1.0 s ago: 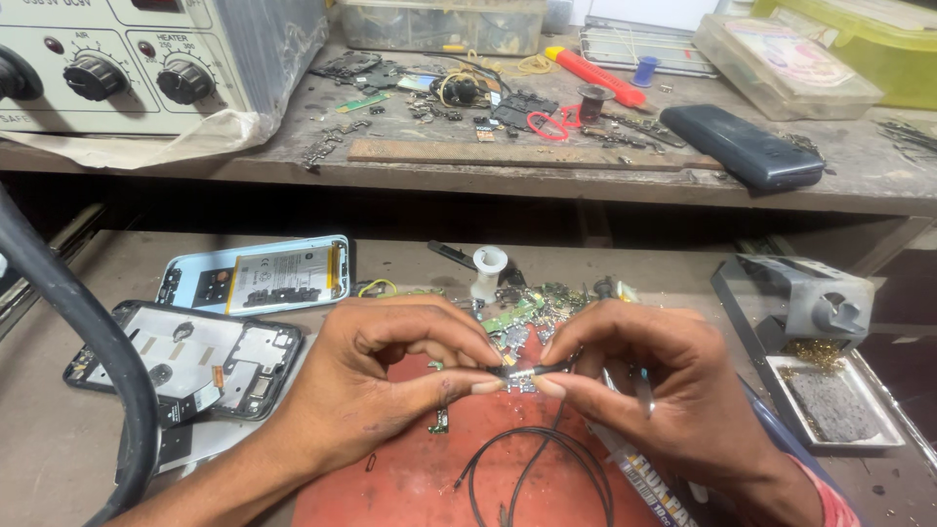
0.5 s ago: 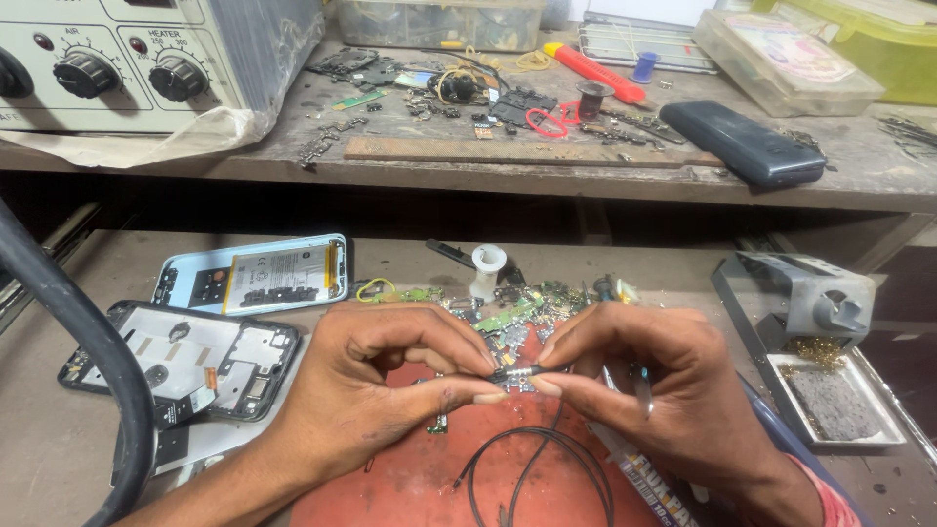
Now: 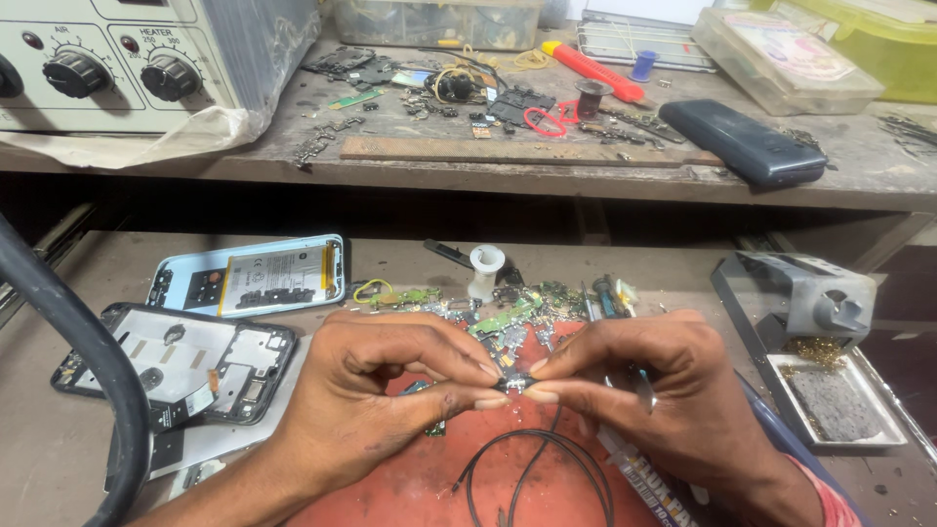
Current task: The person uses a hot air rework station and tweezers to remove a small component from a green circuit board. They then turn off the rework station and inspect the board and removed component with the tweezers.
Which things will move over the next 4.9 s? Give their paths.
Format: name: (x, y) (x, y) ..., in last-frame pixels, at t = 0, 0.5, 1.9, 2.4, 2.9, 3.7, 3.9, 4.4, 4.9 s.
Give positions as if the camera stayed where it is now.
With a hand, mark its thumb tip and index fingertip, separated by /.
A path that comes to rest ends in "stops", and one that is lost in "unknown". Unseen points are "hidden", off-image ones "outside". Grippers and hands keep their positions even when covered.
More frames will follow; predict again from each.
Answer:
thin black cable with small metal connector: (515, 382) (515, 396) (520, 404) (522, 408) (515, 375) (517, 368) (518, 372) (513, 377) (520, 361)
left hand: (483, 403)/(486, 385) (482, 411)/(485, 400) (501, 429)/(502, 400) (496, 430)/(506, 406) (478, 387)/(492, 361) (485, 374)/(500, 367) (484, 374)/(502, 372) (484, 384)/(500, 381) (480, 360)/(498, 369)
right hand: (550, 399)/(548, 378) (540, 406)/(537, 393) (533, 410)/(523, 396) (537, 414)/(531, 389) (542, 390)/(531, 359) (538, 385)/(545, 365) (534, 389)/(544, 365) (534, 392)/(536, 374) (535, 381)/(527, 349)

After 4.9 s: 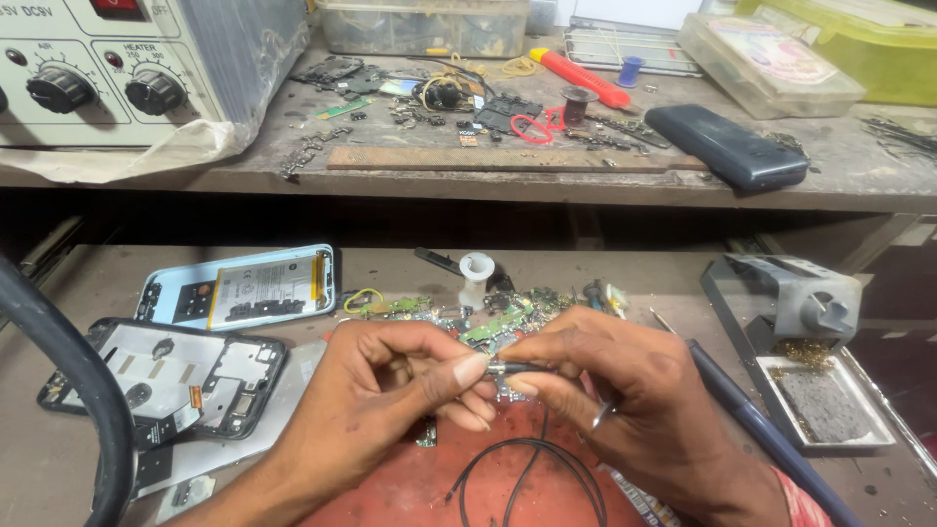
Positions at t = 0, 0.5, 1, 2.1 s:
left hand: (466, 367)/(485, 376) (463, 358)/(485, 364) (455, 353)/(471, 367) (464, 398)/(482, 374)
right hand: (523, 387)/(513, 355) (521, 380)/(512, 354) (520, 379)/(518, 351) (516, 405)/(502, 375)

